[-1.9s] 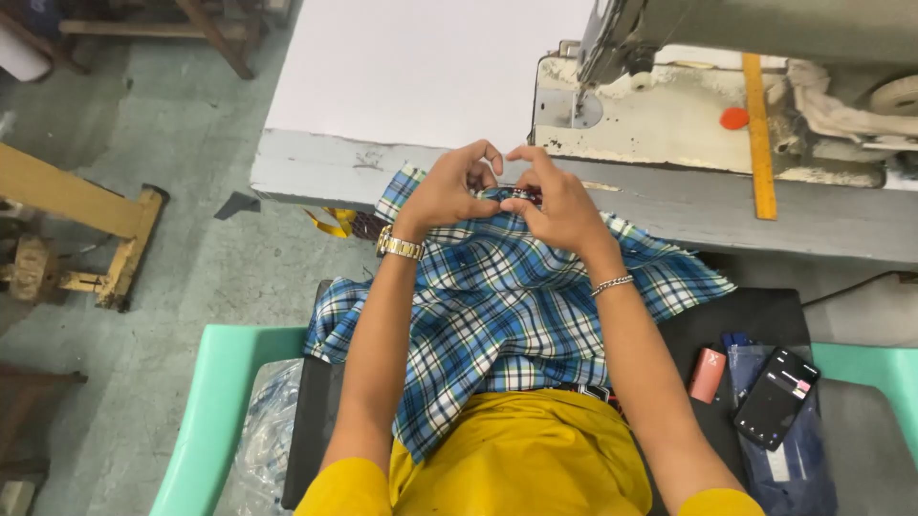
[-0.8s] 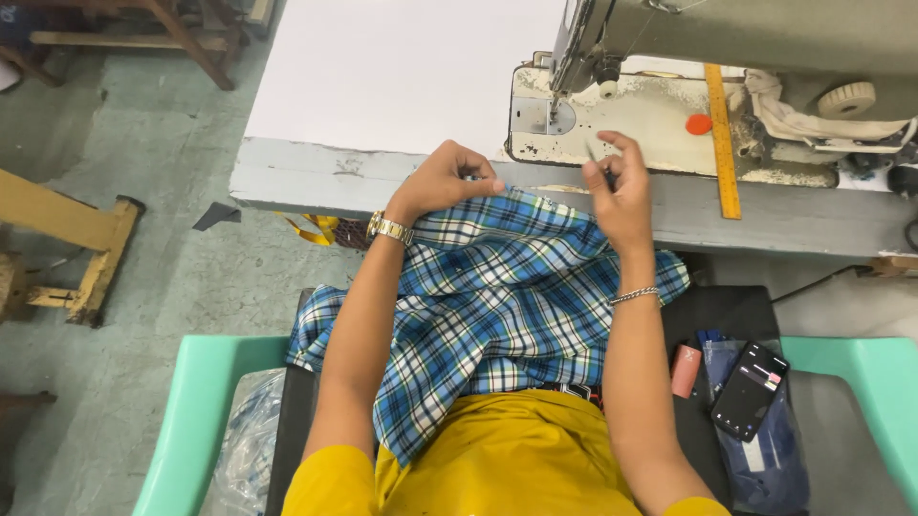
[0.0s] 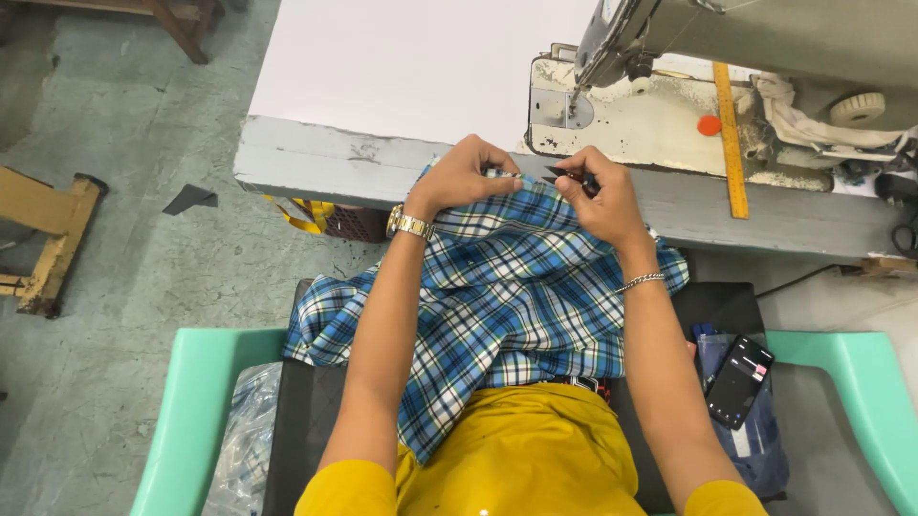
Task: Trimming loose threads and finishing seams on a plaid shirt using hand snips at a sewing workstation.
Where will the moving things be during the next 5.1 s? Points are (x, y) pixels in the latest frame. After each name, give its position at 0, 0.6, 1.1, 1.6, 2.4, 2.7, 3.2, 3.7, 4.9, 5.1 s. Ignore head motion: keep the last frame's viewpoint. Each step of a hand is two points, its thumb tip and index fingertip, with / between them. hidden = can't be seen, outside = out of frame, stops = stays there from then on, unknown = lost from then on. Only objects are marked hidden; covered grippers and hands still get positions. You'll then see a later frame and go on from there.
dark thread snips: (577, 179) (587, 179) (608, 177) (562, 185) (551, 183) (548, 181) (542, 182) (535, 179) stops
right hand: (552, 181)/(556, 169) (557, 189)/(561, 179) (576, 167)/(579, 176) (541, 192)/(556, 177) (532, 193)/(546, 173) (528, 192)/(540, 175) (525, 188)/(539, 181) (519, 189)/(536, 178) stops

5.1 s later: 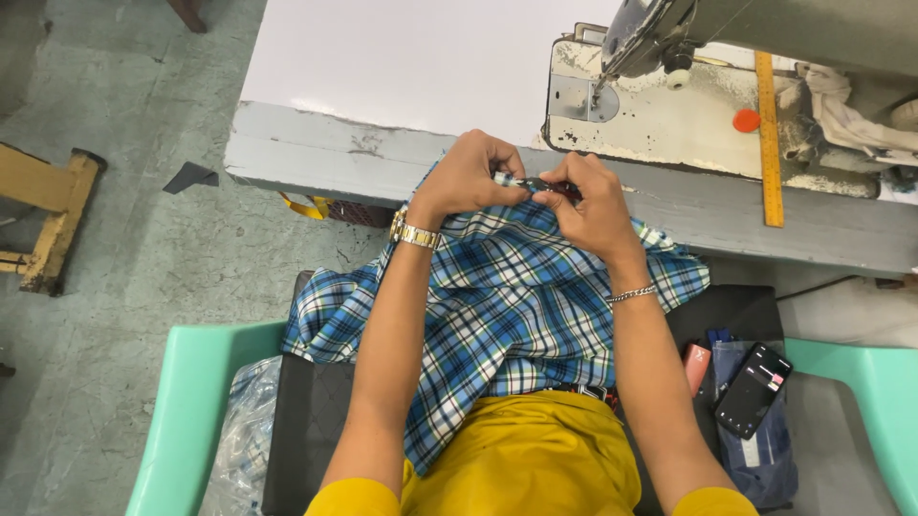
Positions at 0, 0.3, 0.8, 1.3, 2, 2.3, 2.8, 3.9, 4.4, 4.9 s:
left hand: (530, 196)/(523, 188) (528, 197)/(523, 187) (534, 202)/(524, 195) (526, 216)/(517, 200) (526, 213)/(527, 203) (521, 213)/(522, 202) (519, 213)/(518, 200) (518, 206)/(519, 193) stops
right hand: (534, 192)/(546, 182) (529, 196)/(545, 183) (527, 200)/(546, 191) (531, 203)/(549, 194) (534, 212)/(549, 191) (531, 213)/(547, 192) (530, 210)/(544, 188) (526, 206)/(540, 190) stops

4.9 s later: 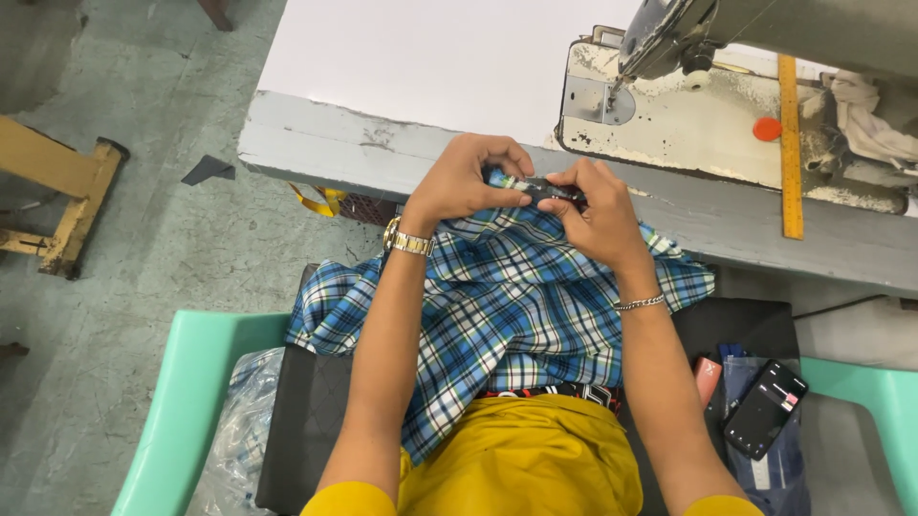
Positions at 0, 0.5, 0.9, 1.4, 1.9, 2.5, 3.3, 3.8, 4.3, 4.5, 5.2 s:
dark thread snips: (554, 192) (554, 194) (553, 194) (554, 195) (556, 196) (557, 197) (557, 198) (557, 198) (556, 198) (613, 172) (594, 207)
right hand: (539, 202)/(557, 189) (541, 202)/(557, 193) (536, 202)/(553, 192) (539, 204)/(554, 193) (540, 204)/(557, 194) (536, 208)/(554, 193) (537, 207)/(553, 195) (534, 207)/(552, 196) (535, 207)/(552, 194) (590, 167)/(596, 149) (566, 217)/(584, 215)

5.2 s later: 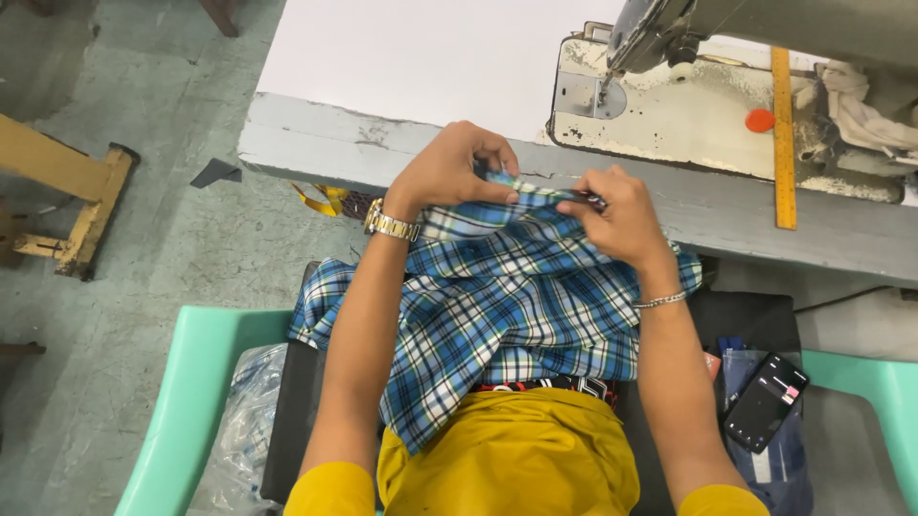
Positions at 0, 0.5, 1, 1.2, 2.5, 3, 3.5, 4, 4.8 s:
blue plaid shirt: (493, 298) (494, 281) stops
dark thread snips: (585, 198) (614, 159) (562, 166) (559, 166) (556, 165) (555, 168) (553, 170) stops
left hand: (516, 197)/(516, 172) (529, 153)/(533, 152) (514, 140)/(515, 146) (516, 137)/(515, 146) (518, 146)/(518, 147) (521, 163)/(524, 126) (522, 167)/(526, 123) (519, 173)/(529, 124) (520, 177)/(530, 126)
right hand: (558, 208)/(576, 206) (610, 165)/(602, 157) (544, 170)/(557, 154) (537, 170)/(551, 154) (539, 169)/(551, 157) (536, 170)/(549, 161) (538, 171)/(550, 164) (535, 173)/(545, 165) (529, 177)/(542, 164)

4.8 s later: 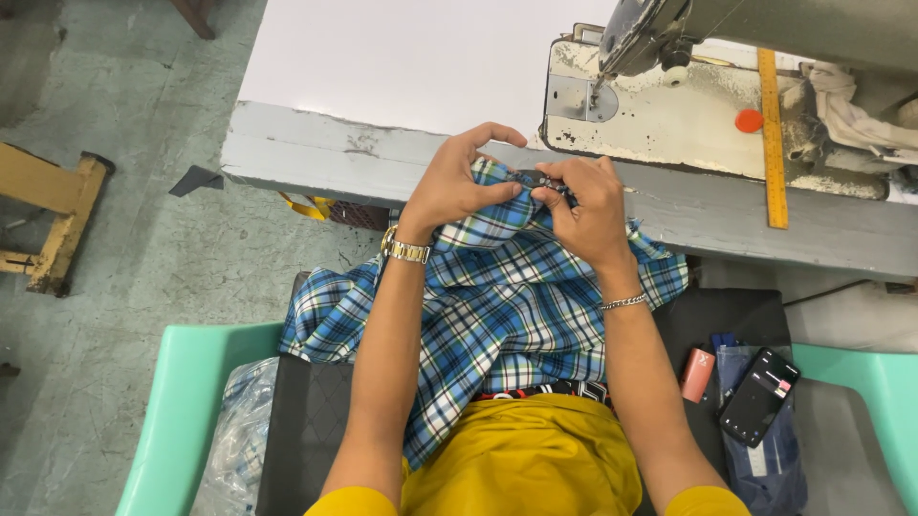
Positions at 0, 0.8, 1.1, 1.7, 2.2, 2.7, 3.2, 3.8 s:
dark thread snips: (546, 182) (546, 182) (544, 186) (552, 179) (551, 179) (555, 184) (557, 186) (588, 182)
right hand: (528, 186)/(539, 172) (531, 186)/(538, 176) (527, 190)/(536, 175) (532, 186)/(542, 167) (534, 183)/(552, 173) (537, 185)/(550, 182) (539, 187)/(553, 184) (568, 182)/(583, 172)

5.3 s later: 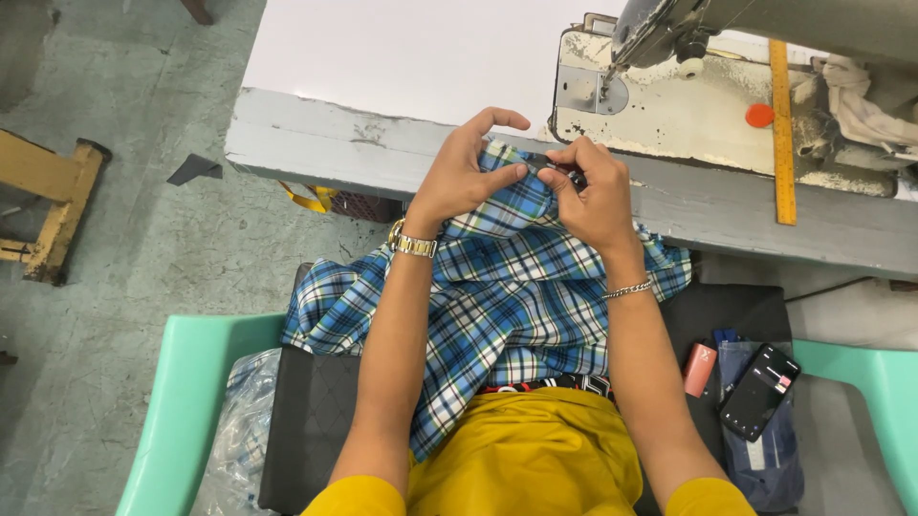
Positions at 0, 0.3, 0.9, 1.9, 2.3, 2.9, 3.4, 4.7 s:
left hand: (525, 169)/(528, 122) (525, 170)/(531, 124) (524, 170)/(531, 124) (526, 180)/(538, 134) (529, 178)/(541, 132) (532, 178)/(542, 136) (519, 176)/(534, 136) (528, 180)/(546, 132)

